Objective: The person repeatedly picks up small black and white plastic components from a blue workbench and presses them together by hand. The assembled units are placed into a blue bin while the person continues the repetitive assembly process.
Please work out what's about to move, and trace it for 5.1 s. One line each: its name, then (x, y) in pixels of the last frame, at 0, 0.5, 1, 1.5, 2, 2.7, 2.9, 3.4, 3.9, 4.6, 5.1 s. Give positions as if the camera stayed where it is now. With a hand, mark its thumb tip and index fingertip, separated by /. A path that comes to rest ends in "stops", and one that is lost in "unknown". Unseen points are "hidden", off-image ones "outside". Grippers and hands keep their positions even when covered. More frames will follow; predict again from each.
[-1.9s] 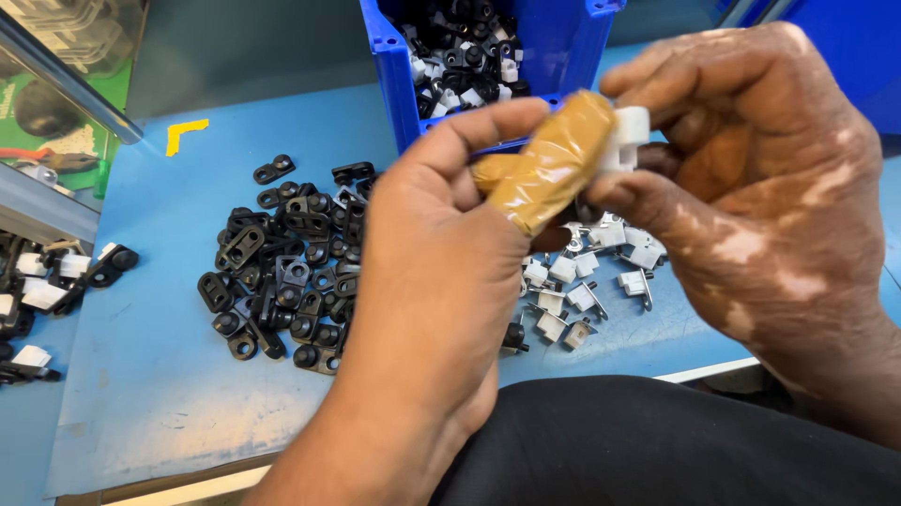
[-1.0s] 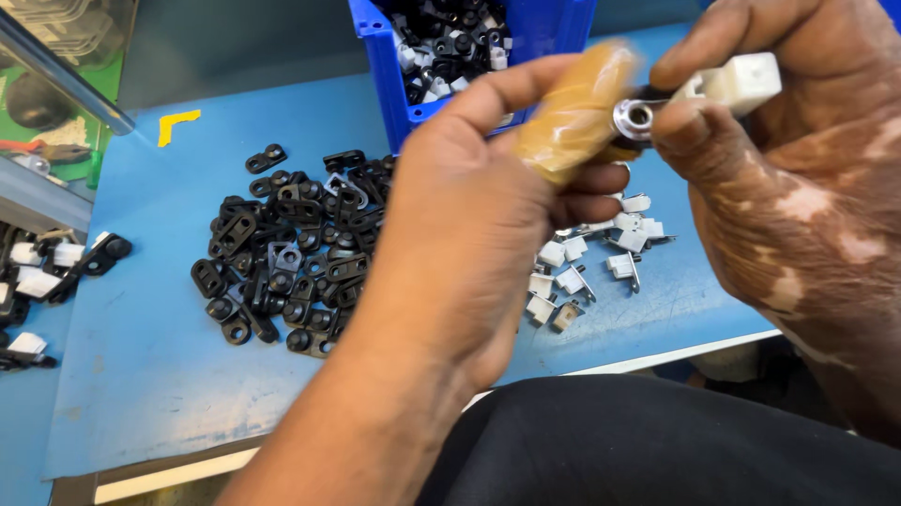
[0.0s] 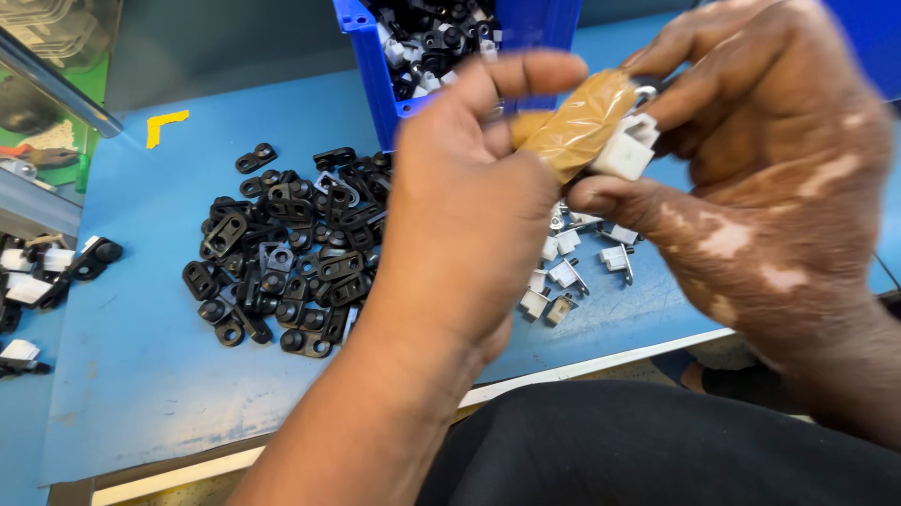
white plastic block with metal tab: (626, 148) (618, 279) hidden hidden hidden hidden hidden hidden hidden hidden hidden
black oval plastic piece: (648, 90) (600, 282) hidden hidden hidden hidden hidden hidden hidden hidden hidden
white plastic block with metal tab: (559, 311) (559, 311) (558, 311) (576, 144) (555, 93) (565, 71) (601, 54) (623, 16) (585, 110) (578, 198) hidden
black oval plastic piece: hidden hidden (459, 209) (538, 166) (532, 113) (547, 153) (555, 123) (557, 36) (560, 74) (552, 201) hidden
left hand: (607, 104)/(612, 18) (506, 232)/(513, 213) (470, 240)/(461, 197) (493, 177)/(537, 187) (532, 144)/(531, 86) (528, 111)/(519, 90) (522, 94)/(517, 69) (506, 96)/(509, 28) (542, 75)/outside (500, 210)/(518, 168) (474, 263)/(467, 241)
right hand: (595, 189)/(675, 91) (600, 177)/(608, 136) (549, 326)/(546, 299) (581, 172)/(577, 137) (561, 118)/(560, 91) (558, 101)/(609, 31) (572, 103)/(610, 29) (597, 62)/(598, 32) (551, 134)/(614, 51) (551, 257)/(568, 197) (494, 326)/(472, 298)

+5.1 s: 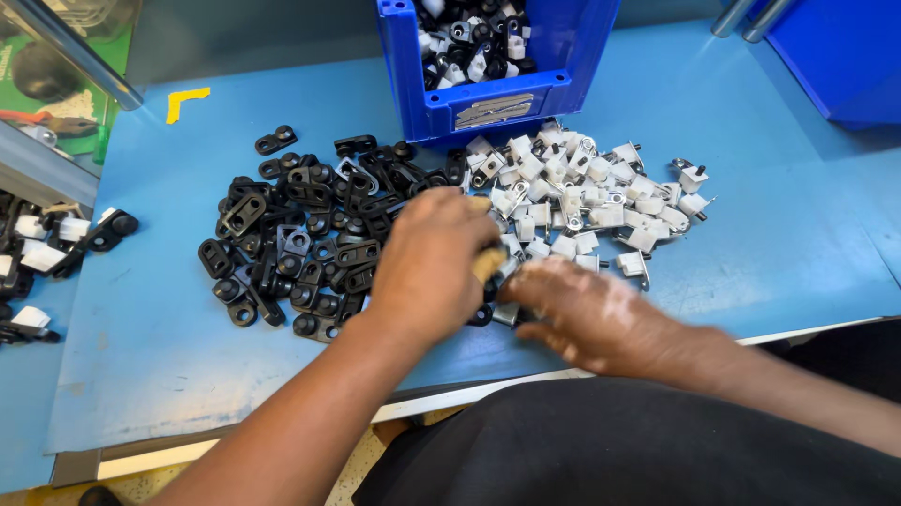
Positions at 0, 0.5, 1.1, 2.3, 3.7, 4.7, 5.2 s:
white plastic block with metal tab: (507, 312) (562, 171) (588, 131) (718, 22) (767, 73) hidden hidden
black oval plastic piece: hidden (528, 214) (559, 155) (645, 110) (731, 41) hidden hidden
white plastic block with metal tab: (549, 300) (549, 300) (549, 300) (549, 300) hidden (550, 309) (566, 257)
left hand: (498, 257)/(493, 234) (500, 191)/(517, 195) (529, 137)/(556, 129) (617, 90)/(609, 41) (627, 100)/outside (487, 280)/(494, 238) (489, 277)/(482, 248)
right hand: (514, 322)/(493, 292) (547, 213)/(552, 174) (589, 146)/(585, 106) (721, 111)/(729, 36) (694, 153)/(759, 92) (546, 295)/(540, 282) (578, 259)/(570, 239)

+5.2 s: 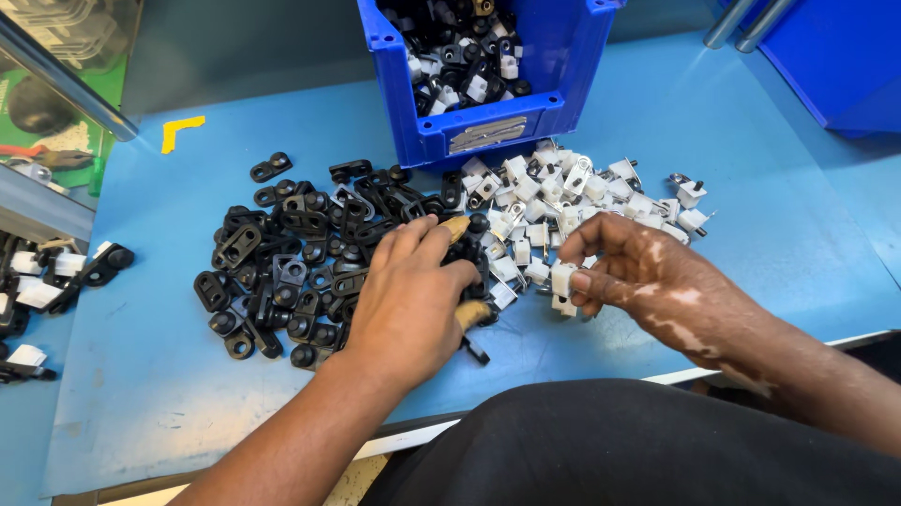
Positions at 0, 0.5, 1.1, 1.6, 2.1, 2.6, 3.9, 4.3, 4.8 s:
white plastic block with metal tab: (565, 280) (568, 278) (584, 198) (602, 172) (625, 205) hidden (665, 186) (679, 189) (583, 106)
black oval plastic piece: hidden hidden (566, 229) (609, 218) (580, 234) (614, 148) (599, 137) (655, 106) hidden
left hand: (485, 305)/(478, 276) (458, 300)/(465, 275) (513, 204)/(541, 193) (553, 187)/(564, 156) (543, 220)/(537, 146) (602, 94)/(620, 62) (565, 105)/(559, 42) (592, 150)/(573, 89) (472, 365)/(471, 328)
right hand: (576, 284)/(568, 262) (571, 287)/(564, 273) (597, 220)/(600, 173) (615, 175)/(605, 137) (601, 204)/(641, 116) (638, 146)/(666, 84) (632, 211)/(676, 149) (664, 231)/(737, 150) (586, 158)/(581, 67)

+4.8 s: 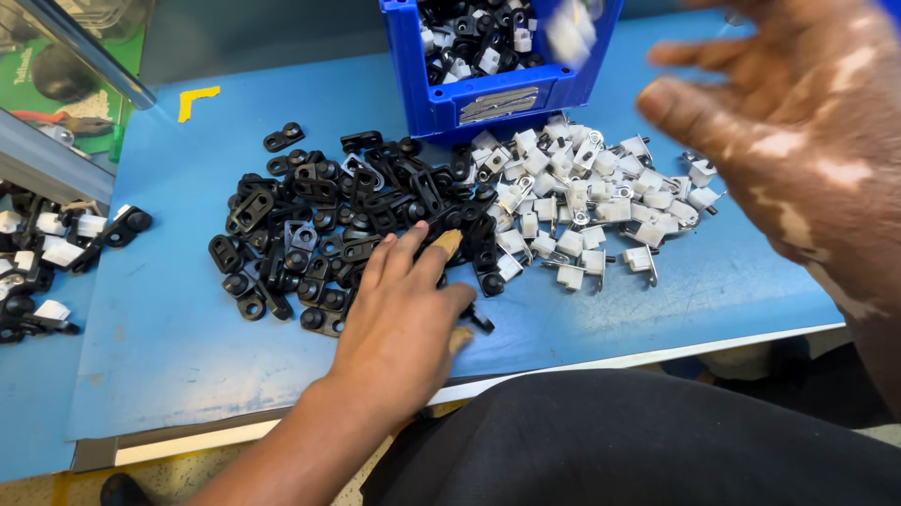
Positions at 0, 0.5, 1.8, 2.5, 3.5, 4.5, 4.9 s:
white plastic block with metal tab: (570, 277) (560, 248) (610, 106) (630, 57) (744, 26) (678, 116) (652, 141)
black oval plastic piece: hidden (508, 233) (574, 113) (587, 150) hidden (696, 31) hidden
left hand: (468, 327)/(467, 290) (476, 267)/(478, 210) (510, 132)/(557, 149) (576, 96)/(578, 39) (607, 57)/outside (602, 117)/(610, 17) (561, 161)/(565, 94)
right hand: (580, 108)/(576, 15) (585, 264)/(575, 246) (626, 130)/(614, 86) (611, 127)/(650, 42) (668, 25)/outside (639, 179)/(752, 70) (607, 162)/(650, 95)

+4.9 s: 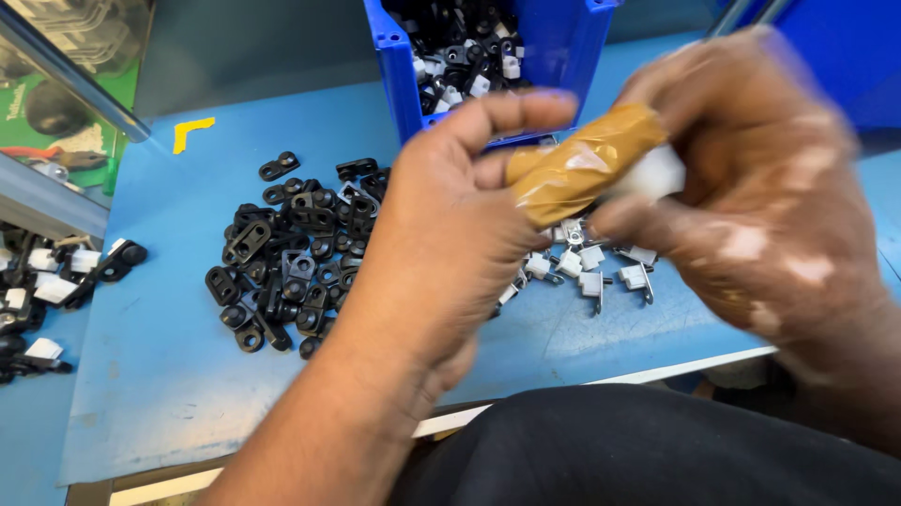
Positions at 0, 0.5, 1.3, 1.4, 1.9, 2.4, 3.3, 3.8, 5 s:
white plastic block with metal tab: (650, 174) (467, 51) hidden hidden hidden hidden hidden hidden hidden
white plastic block with metal tab: hidden hidden (568, 267) (577, 260) (595, 192) (590, 116) (647, 99) (729, 97) (632, 164)
black oval plastic piece: hidden hidden hidden (490, 353) (551, 192) (563, 162) (601, 163) hidden (608, 153)
left hand: (564, 196)/(567, 132) (487, 309)/(488, 293) (474, 369)/(476, 351) (492, 348)/(493, 328) (524, 202)/(557, 212) (535, 144)/(537, 61) (584, 116)/(582, 79) (616, 66)/(597, 21) (544, 145)/(567, 144)
right hand: (610, 201)/(648, 135) (519, 307)/(504, 267) (576, 276)/(575, 261) (578, 270)/(566, 249) (602, 212)/(598, 168) (586, 138)/(589, 80) (625, 139)/(677, 88) (652, 86)/(650, 102) (607, 208)/(668, 151)

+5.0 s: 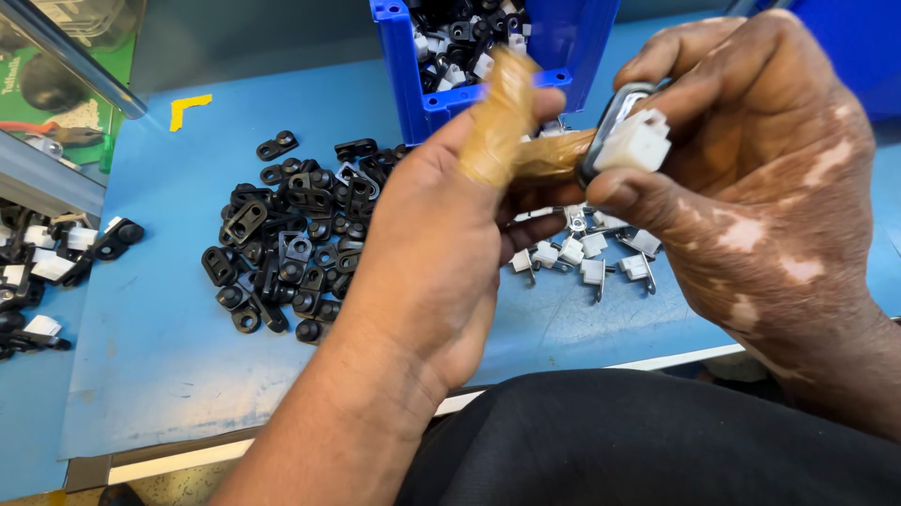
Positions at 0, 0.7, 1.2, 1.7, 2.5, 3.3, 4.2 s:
white plastic block with metal tab: hidden hidden hidden (532, 208) (561, 169) (642, 63) (670, 42)
black oval plastic piece: hidden (472, 239) (463, 238) (519, 232) (532, 175) (599, 137) hidden
left hand: (542, 122)/(567, 123) (478, 247)/(466, 221) (445, 240)/(461, 205) (492, 194)/(499, 194) (508, 165)/(535, 171) (559, 139)/(559, 82) (561, 87)/outside
right hand: (605, 189)/(673, 128) (513, 277)/(511, 230) (517, 279)/(518, 247) (552, 229)/(554, 199) (577, 182)/(563, 144) (627, 101)/(669, 41) (636, 88)/(640, 45)

